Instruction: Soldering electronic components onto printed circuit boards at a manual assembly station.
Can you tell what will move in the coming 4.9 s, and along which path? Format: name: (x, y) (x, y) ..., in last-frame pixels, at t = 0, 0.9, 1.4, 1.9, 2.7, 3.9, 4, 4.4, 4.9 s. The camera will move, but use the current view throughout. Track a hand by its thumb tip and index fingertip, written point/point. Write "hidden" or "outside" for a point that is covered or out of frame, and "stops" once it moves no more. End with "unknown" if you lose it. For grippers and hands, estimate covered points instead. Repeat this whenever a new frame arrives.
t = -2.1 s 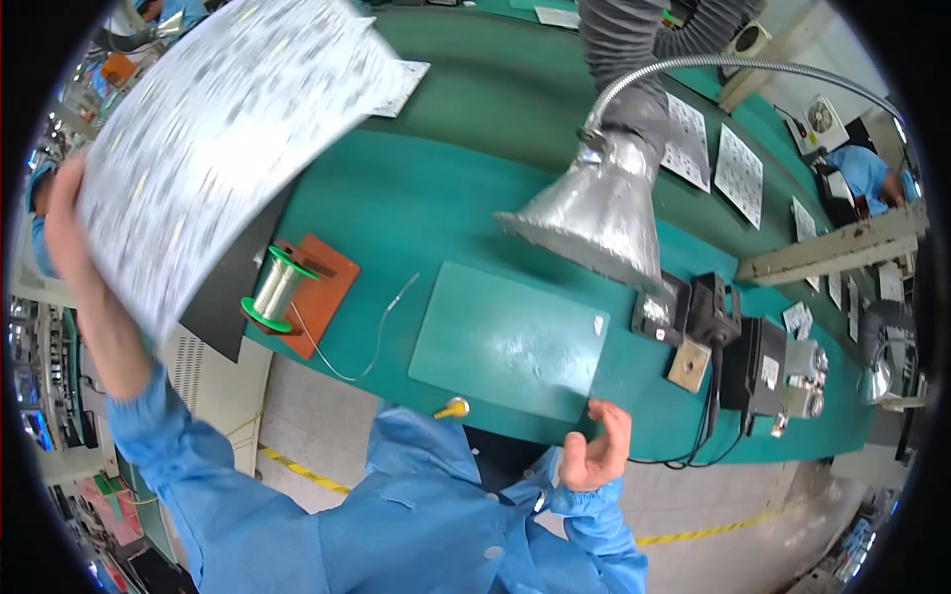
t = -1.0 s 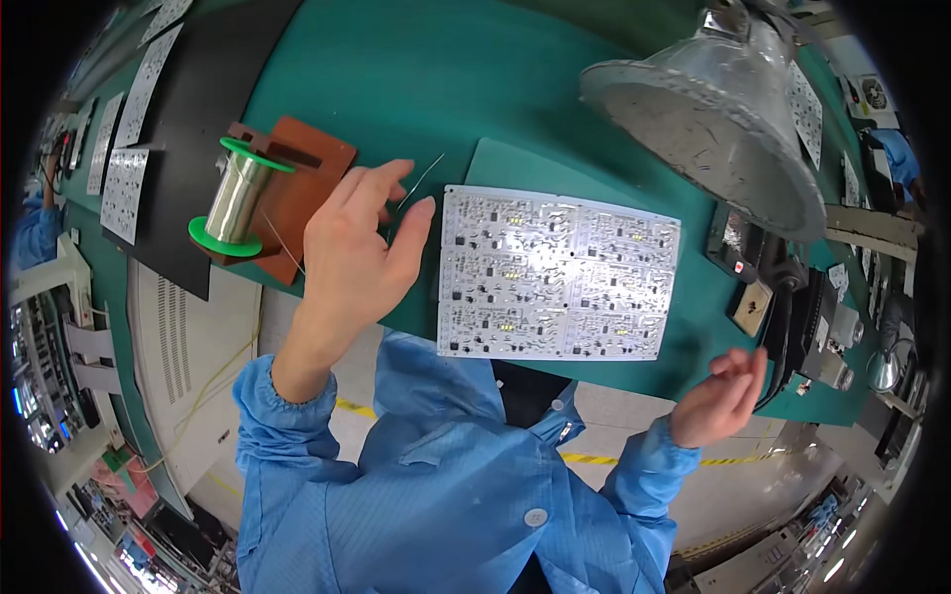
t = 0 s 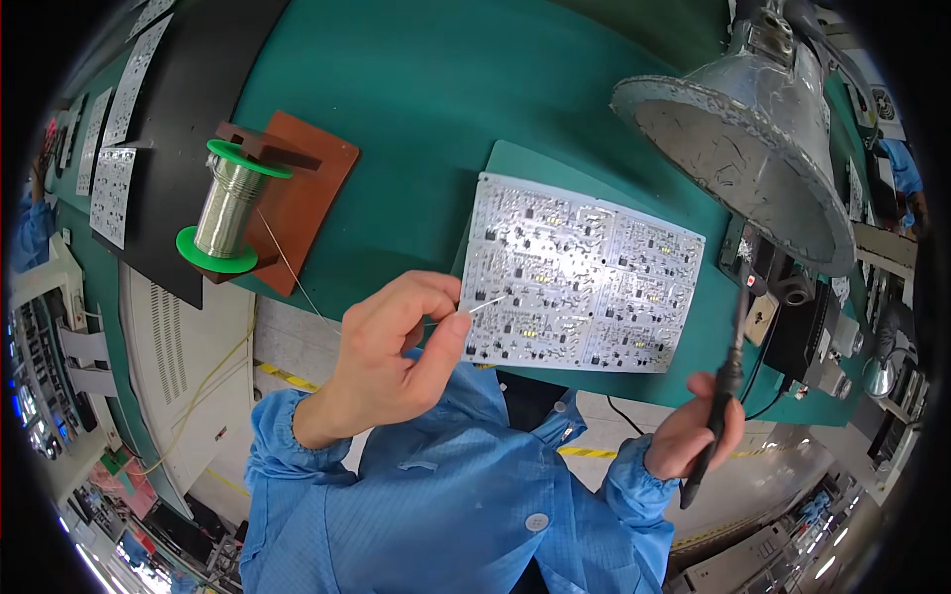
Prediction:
black-handled soldering iron: (725, 389) (564, 385) (573, 390) (589, 363) (596, 356) (713, 355) (694, 358) (584, 368) (567, 352)
strand of solder wire: (315, 309) (324, 322) (324, 322) (335, 315) (333, 311) (322, 309) (326, 304) (332, 309) (336, 304)
left hand: (458, 321)/(448, 320) (466, 327)/(446, 334) (455, 322)/(440, 326) (465, 317)/(474, 307) (458, 304)/(464, 291) (456, 301)/(456, 289) (459, 300)/(462, 291) (462, 297)/(465, 290) unknown
right hand: (701, 446)/(735, 397) (569, 425)/(585, 398) (584, 425)/(595, 398) (621, 404)/(621, 369) (626, 389)/(625, 359) (699, 392)/(730, 350) (691, 414)/(717, 361) (580, 400)/(597, 377) (572, 391)/(584, 365)

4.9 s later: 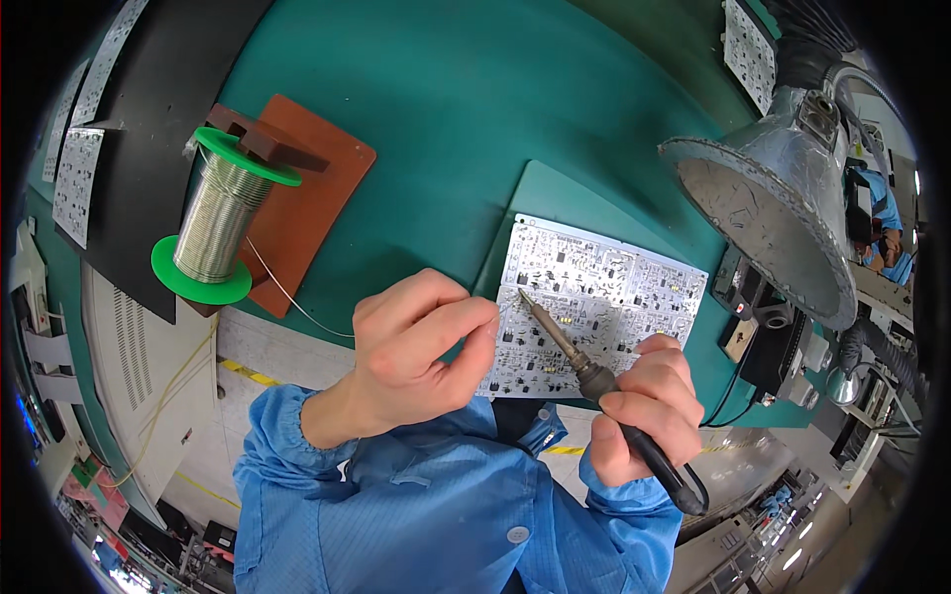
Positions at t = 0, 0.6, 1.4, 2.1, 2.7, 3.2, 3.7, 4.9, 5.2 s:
white circuit board panel: (599, 310) (599, 310) (599, 310) (599, 310) (599, 310) (595, 313) (589, 307) (572, 309) (584, 313)
black-handled soldering iron: (606, 394) (633, 380) (636, 365) (728, 358) (701, 372) (661, 377) (624, 340) (711, 361) (679, 370)
strand of solder wire: (336, 326) (343, 319) (337, 319) (327, 325) (311, 315) (334, 304) (339, 302) (325, 311) (330, 306)
right hand: (590, 418)/(605, 396) (620, 415)/(644, 381) (626, 397)/(644, 364) (726, 381)/(740, 353) (671, 395)/(708, 371) (649, 405)/(669, 373) (601, 356)/(621, 337) (689, 361)/(720, 341) (629, 385)/(689, 364)

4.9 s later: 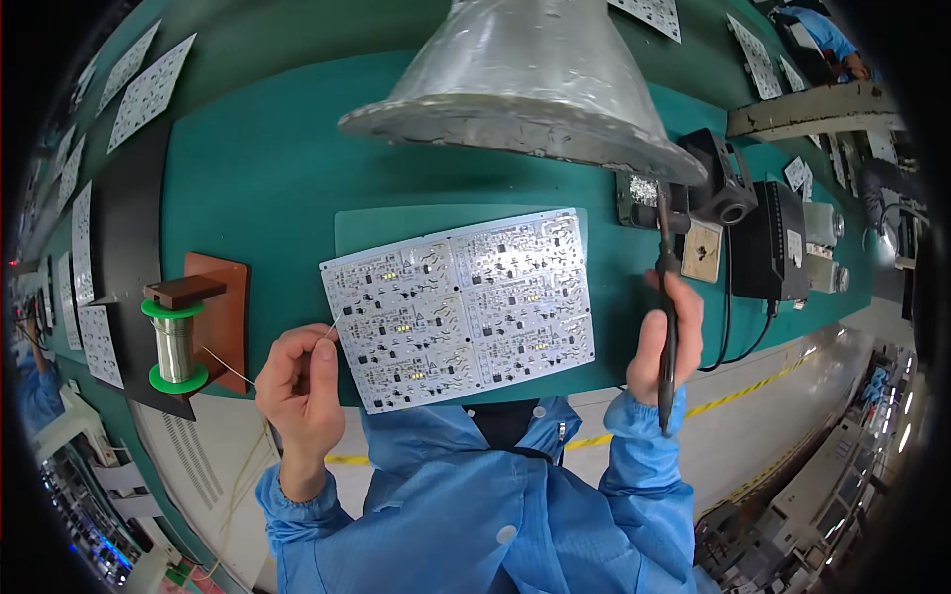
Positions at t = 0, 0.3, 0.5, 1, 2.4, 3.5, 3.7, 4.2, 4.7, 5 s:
black-handled soldering iron: (667, 297) (618, 324) (635, 335) (542, 382) (593, 382) (575, 406) (585, 405) (586, 362) (614, 348) (701, 293)
strand of solder wire: (247, 379) (243, 375) (242, 366) (335, 386) (324, 365) (328, 376) (324, 377) (323, 344) (299, 346) (289, 315)
left hand: (323, 346)/(324, 342) (316, 334)/(319, 329) (322, 333)/(319, 328) (492, 431)/(503, 423) (458, 371)/(450, 374) (449, 377)/(443, 380) (440, 375)/(435, 377) (448, 330)/(447, 329) (424, 331)/(423, 326) (420, 304)/(423, 297)
right hand: (640, 307)/(669, 269) (571, 359)/(615, 315) (599, 374)/(632, 333) (519, 421)/(541, 404) (597, 414)/(601, 389) (563, 441)/(575, 415) (571, 439)/(584, 414) (578, 384)/(581, 371) (610, 384)/(613, 359) (680, 312)/(698, 271)

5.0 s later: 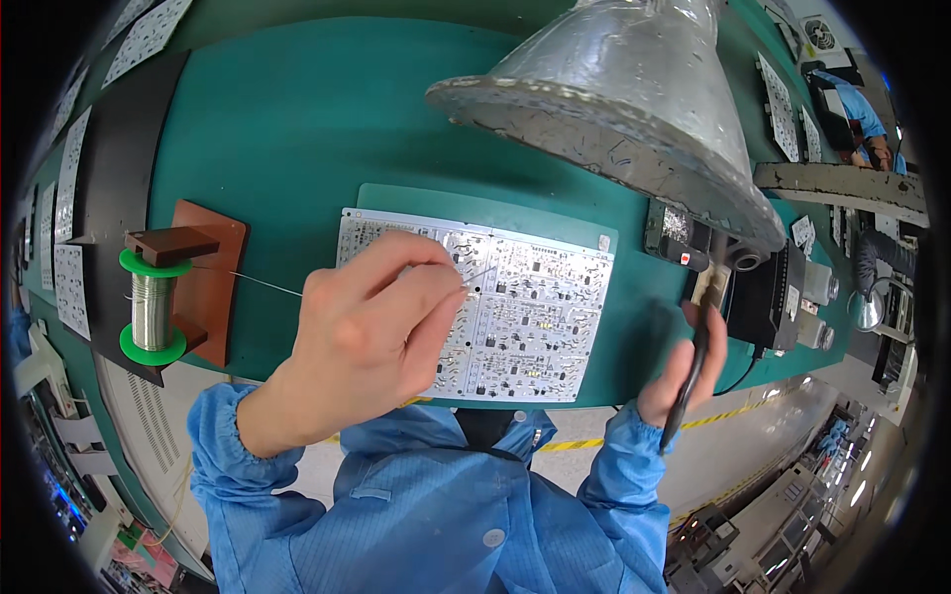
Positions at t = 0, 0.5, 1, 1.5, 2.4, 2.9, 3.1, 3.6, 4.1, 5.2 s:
white circuit board panel: (478, 307) (478, 307) (478, 307) (478, 307) (458, 304) (471, 309) stops
black-handled soldering iron: (704, 330) (626, 376) (611, 364) (629, 374) (676, 317) (653, 392) (648, 393) (643, 381) (650, 379) (666, 363)
strand of solder wire: (291, 293) (321, 292) (319, 295) (310, 305) (325, 271) (361, 336) (372, 317) (370, 314) (369, 315) (231, 327)
left hand: (439, 300)/(448, 294) (472, 314)/(473, 313) (466, 311)/(476, 309) (450, 308)/(463, 305) (316, 296)/(326, 279) (506, 349)/(523, 348) (516, 333)/(531, 329) (510, 330)/(526, 325) (514, 322)/(533, 315) (336, 286)/(364, 236)
right hand: (683, 345)/(704, 308) (625, 408)/(625, 386) (604, 386)/(605, 370) (620, 396)/(621, 378) (657, 329)/(683, 296) (647, 419)/(653, 392) (641, 416)/(644, 393) (641, 404)/(642, 379) (649, 399)/(648, 376) (664, 384)/(661, 363)

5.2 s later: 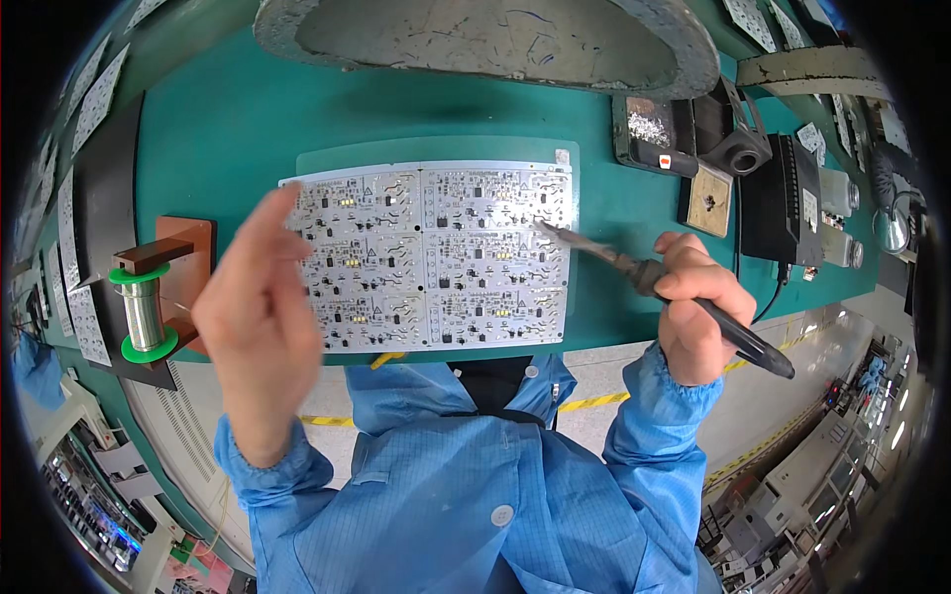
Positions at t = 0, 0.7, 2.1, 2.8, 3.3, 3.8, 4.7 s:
white circuit board panel: (426, 257) (426, 257) (431, 265) (426, 221) stops
black-handled soldering iron: (663, 285) (677, 224) (691, 260) (652, 242) (641, 320) (576, 373) (570, 370)
strand of solder wire: (189, 309) (220, 361) (200, 336) (224, 352) (211, 347) (281, 353) (251, 362)
left hand: (280, 255)/(294, 202) (269, 249)/(278, 251) (304, 240)/(309, 246) (274, 234)/(268, 229) (313, 300)/(302, 297) (434, 347)/(417, 352) (385, 331)/(368, 323)
right hand: (665, 311)/(656, 286) (648, 245)/(681, 198) (607, 289)/(700, 220) (599, 267)/(651, 212) (659, 360)/(679, 284) (568, 413)/(590, 374) (562, 403)/(576, 375)

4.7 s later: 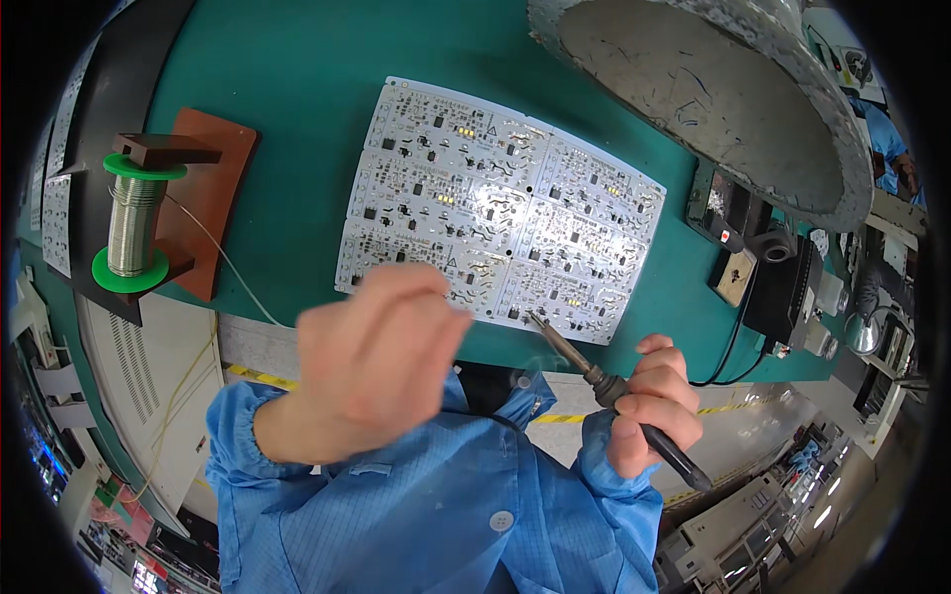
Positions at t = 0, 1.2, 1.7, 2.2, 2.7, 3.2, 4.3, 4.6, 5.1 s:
white circuit board panel: (511, 211) (535, 341) (532, 397) (541, 424) (565, 434) (591, 412) (567, 358) (553, 336) (461, 369)
black-handled soldering iron: (618, 396) (739, 322) (700, 352) (685, 358) (683, 406) (701, 383) (709, 340) (712, 351) (731, 382)
strand of solder wire: (276, 322) (242, 396) stops
left hand: (453, 322)/(445, 311) (324, 326)/(269, 254) (356, 394)/(362, 384) (455, 480)/(470, 497) (488, 485)/(493, 502) (580, 428)/(599, 435) (508, 390)/(554, 366) (495, 356)/(464, 294) (300, 401)/(231, 381)
right hand: (608, 425)/(619, 402) (663, 366)/(740, 319) (619, 384)/(675, 367) (611, 368)/(663, 375) (629, 439)/(664, 444) (628, 387)/(683, 400) (634, 332)/(704, 350) (635, 349)/(703, 365) (648, 400)/(718, 399)

